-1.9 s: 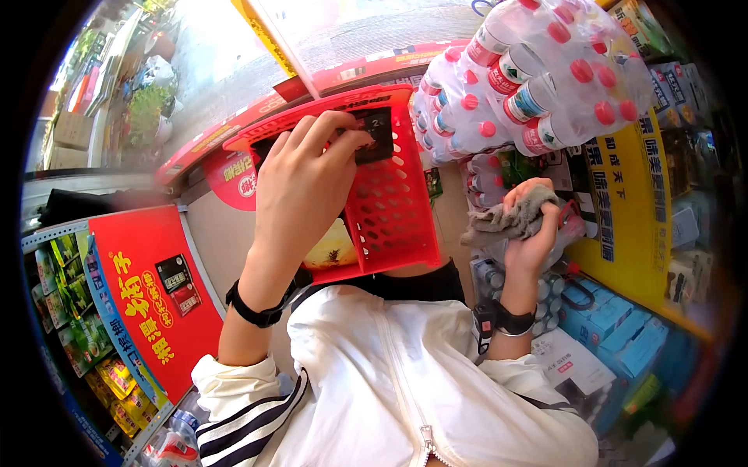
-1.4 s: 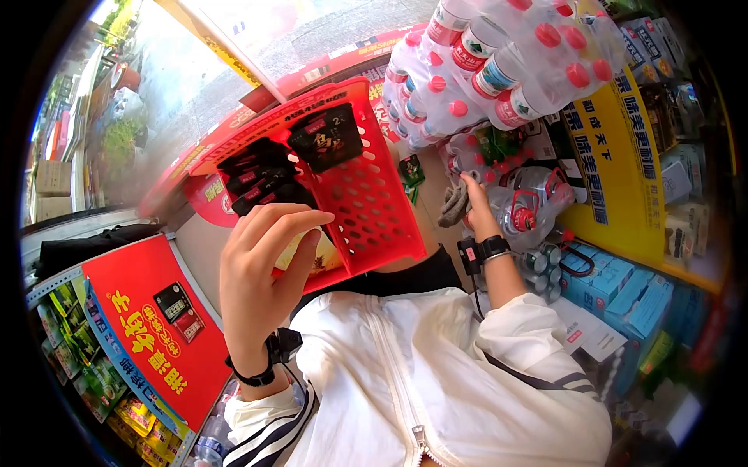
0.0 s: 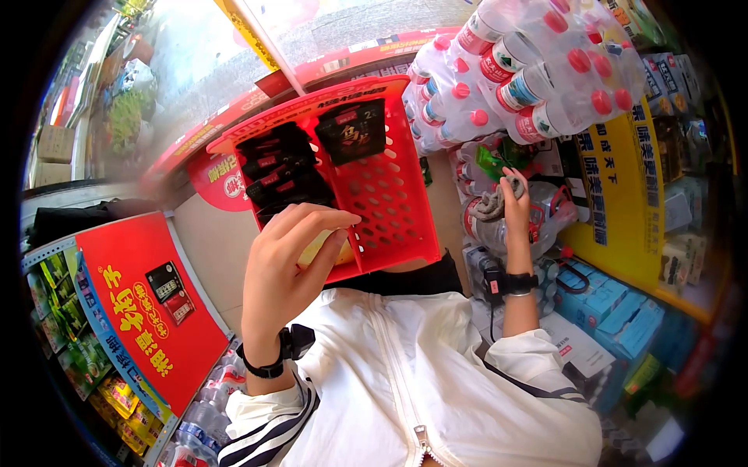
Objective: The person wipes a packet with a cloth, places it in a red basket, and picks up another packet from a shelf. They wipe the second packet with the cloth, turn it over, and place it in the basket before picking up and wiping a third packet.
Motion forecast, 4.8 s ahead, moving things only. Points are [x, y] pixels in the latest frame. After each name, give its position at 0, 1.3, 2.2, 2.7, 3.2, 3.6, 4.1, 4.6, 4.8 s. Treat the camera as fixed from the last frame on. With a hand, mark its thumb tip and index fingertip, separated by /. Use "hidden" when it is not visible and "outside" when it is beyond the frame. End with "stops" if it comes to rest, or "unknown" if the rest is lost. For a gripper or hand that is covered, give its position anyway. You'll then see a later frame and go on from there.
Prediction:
gray cleaning cloth: [496, 201] [524, 177] [479, 180] [358, 240] [495, 159] [364, 244] [489, 167] [408, 210] [406, 207]
small bright green packet: [493, 162] [389, 222] [391, 214] [378, 218] [395, 226] [382, 222] [410, 241] [394, 225] [394, 227]
left hand: [336, 232]/[348, 218] [373, 254]/[370, 199] [389, 256]/[370, 194] [377, 257]/[370, 203] [391, 250]/[376, 194] [385, 260]/[385, 205] [402, 261]/[407, 215] [350, 215]/[399, 199] [347, 214]/[396, 196]
right hand: [496, 176]/[505, 165] [585, 186]/[568, 124] [487, 189]/[536, 136] [367, 241]/[349, 231] [480, 151]/[501, 132] [370, 245]/[352, 234] [483, 153]/[496, 139] [405, 207]/[407, 181] [397, 208]/[397, 183]

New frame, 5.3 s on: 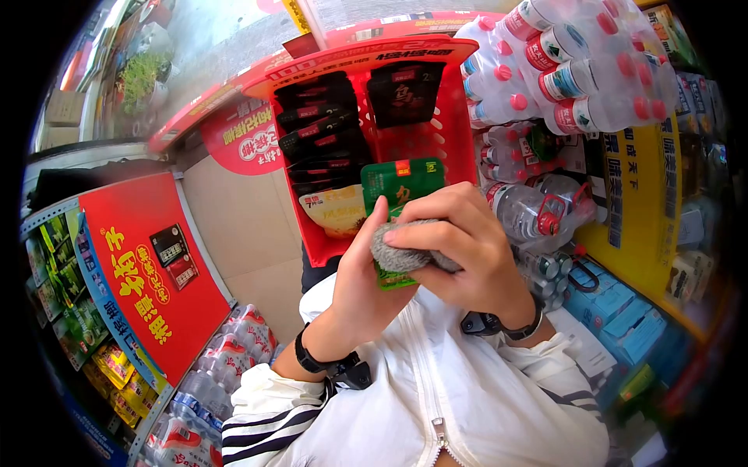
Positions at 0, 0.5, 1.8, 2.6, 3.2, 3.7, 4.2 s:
gray cleaning cloth: [409, 248] [363, 282] [414, 195] [463, 230] [472, 226] [481, 230] [483, 233]
small bright green packet: [403, 212] [344, 209] [302, 203] [312, 206] [315, 208] [311, 213] [330, 214]
dark green oolong packet: [403, 96] [403, 96] [407, 108] [389, 162] [394, 158] [405, 164] [409, 174]
left hand: [361, 203]/[420, 193] [307, 195]/[377, 174] [261, 182]/[310, 143] [344, 237]/[292, 173] [298, 216]/[310, 161] [312, 230]/[330, 155] [316, 214]/[335, 171]
right hand: [412, 252]/[403, 231] [367, 290]/[355, 278] [413, 180]/[409, 141] [475, 204]/[439, 160] [490, 198]/[448, 162] [499, 200]/[457, 171] [500, 201]/[459, 176]

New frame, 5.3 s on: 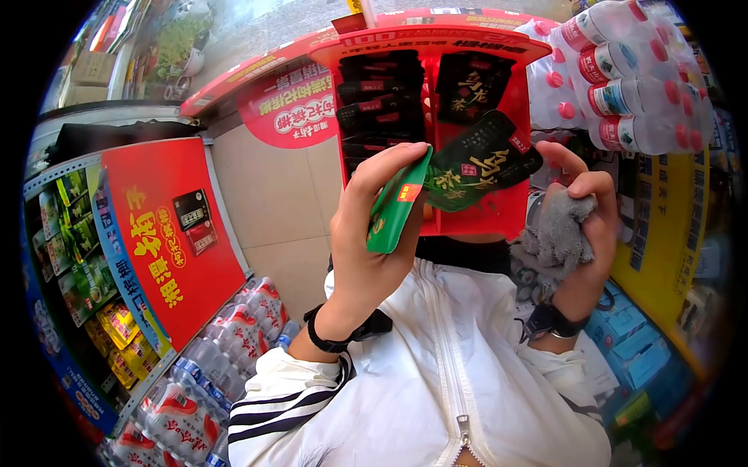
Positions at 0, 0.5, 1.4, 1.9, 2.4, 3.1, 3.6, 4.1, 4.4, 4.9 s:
gray cleaning cloth: [557, 233] [537, 225] [472, 172] [402, 226] [453, 234] [541, 172] [432, 184] [492, 150] [425, 169] [460, 205]
small bright green packet: [399, 201] [385, 201] [369, 195] [386, 162] [381, 138] [433, 136] [455, 140] [442, 162] [416, 155] [424, 155]
dark green oolong packet: [479, 163] [468, 178] [479, 105] stops
left hand: [421, 197]/[416, 148] [411, 191]/[389, 139] [291, 157]/[358, 100] [318, 109]/[383, 54] [440, 122]/[344, 47] [456, 175]/[432, 109] [447, 217]/[452, 175] [418, 171]/[440, 140] [357, 146]/[417, 133] [373, 140]/[420, 126]
right hand: [590, 213]/[563, 167] [561, 184]/[524, 166] [469, 158]/[469, 118] [390, 252]/[373, 242] [419, 241]/[442, 177] [536, 177]/[556, 133] [443, 183]/[435, 160] [486, 144]/[492, 122] [427, 187]/[415, 175] [442, 249]/[442, 230]

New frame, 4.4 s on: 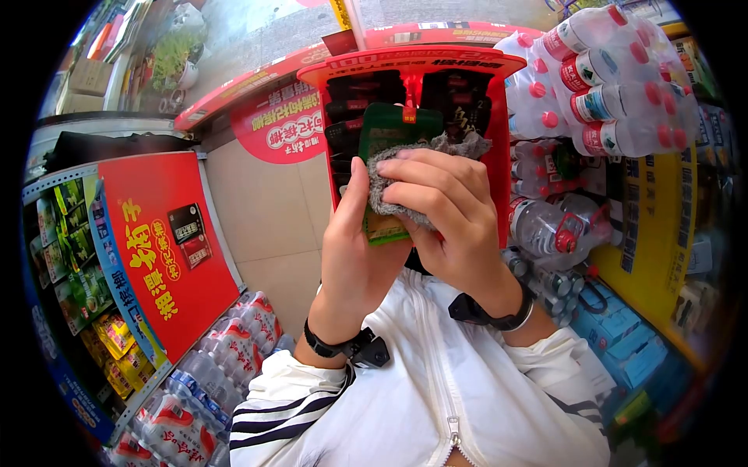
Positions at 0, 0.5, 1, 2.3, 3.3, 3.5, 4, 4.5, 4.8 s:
gray cleaning cloth: [407, 182] [439, 214] [423, 197] [432, 216] [525, 213] [540, 207] [535, 195] [504, 203] [492, 206]
small bright green packet: [397, 169] [405, 170] [382, 169] [393, 190] [388, 220] [389, 221] [395, 241] stops
left hand: [343, 162]/[398, 149] [358, 156]/[402, 142] [328, 153]/[373, 128] [342, 134]/[394, 94] [388, 210]/[378, 176] [384, 215]/[382, 183] [372, 172]/[353, 132] [341, 151]/[331, 129] [333, 137]/[325, 126]
right hand: [410, 199]/[397, 188] [424, 256]/[423, 238] [411, 223]/[412, 209] [418, 283]/[411, 282] [530, 216]/[527, 206] [576, 199]/[567, 187] [526, 168]/[528, 175] [461, 193]/[458, 195] [451, 197]/[448, 196]

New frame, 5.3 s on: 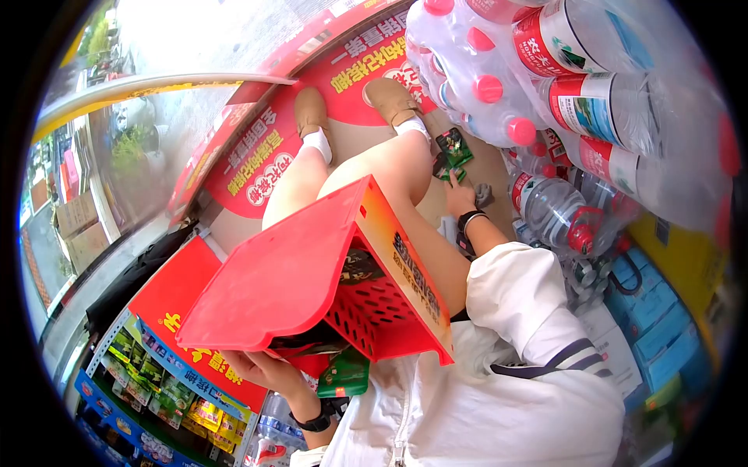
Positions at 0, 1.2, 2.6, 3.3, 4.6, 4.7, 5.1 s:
gray cleaning cloth: [483, 195] outside [402, 409] [376, 413] [368, 461] [363, 456] [407, 445]
dark green oolong packet: [450, 172] outside [296, 425] [290, 429] [277, 453] [278, 451] [281, 435]
left hand: [233, 335]/[229, 316] [316, 462]/[287, 444] [324, 427]/[289, 388] [288, 430]/[266, 380] [258, 448]/[254, 422] [260, 447]/[257, 418] [308, 435]/[275, 406]
right hand: [453, 194]/[447, 180] outside/[476, 451] [452, 450]/[401, 390] [376, 446]/[394, 375] [428, 409]/[399, 440] [432, 415]/[402, 436] [425, 462]/[411, 446]

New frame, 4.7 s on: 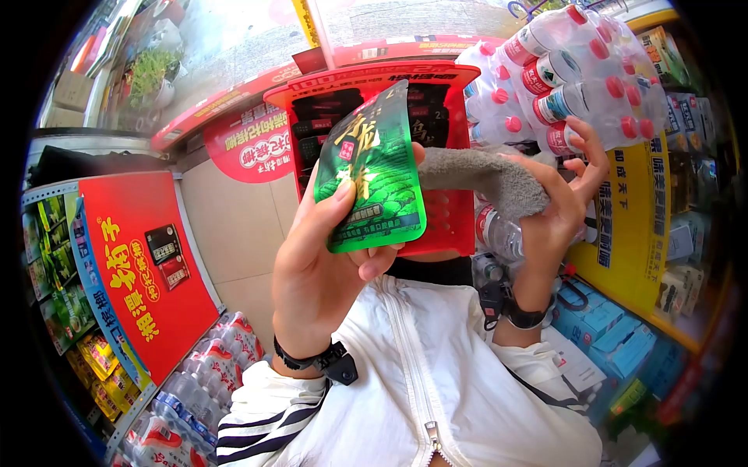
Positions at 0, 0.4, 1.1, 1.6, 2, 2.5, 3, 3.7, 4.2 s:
gray cleaning cloth: [485, 177] [509, 187] [490, 204] [475, 209] [529, 175] [528, 204] [452, 228] [458, 237] [474, 231]
dark green oolong packet: [374, 173] [386, 157] [433, 194] [435, 219] [416, 204] [420, 200] [412, 245] [395, 236] [409, 261]
left hand: [331, 176]/[367, 129] [391, 200]/[370, 149] [420, 234]/[415, 180] [433, 252]/[442, 216] [417, 236]/[419, 210] [418, 234]/[420, 209] [425, 226]/[408, 212] [375, 198]/[366, 217] [404, 237]/[396, 239]
right hand: [515, 172]/[515, 146] [533, 187]/[523, 153] [475, 210]/[463, 140] [470, 179]/[468, 172] [586, 177]/[558, 142] [494, 195]/[483, 161] [432, 228]/[437, 206] [436, 232]/[457, 233] [442, 226]/[465, 231]

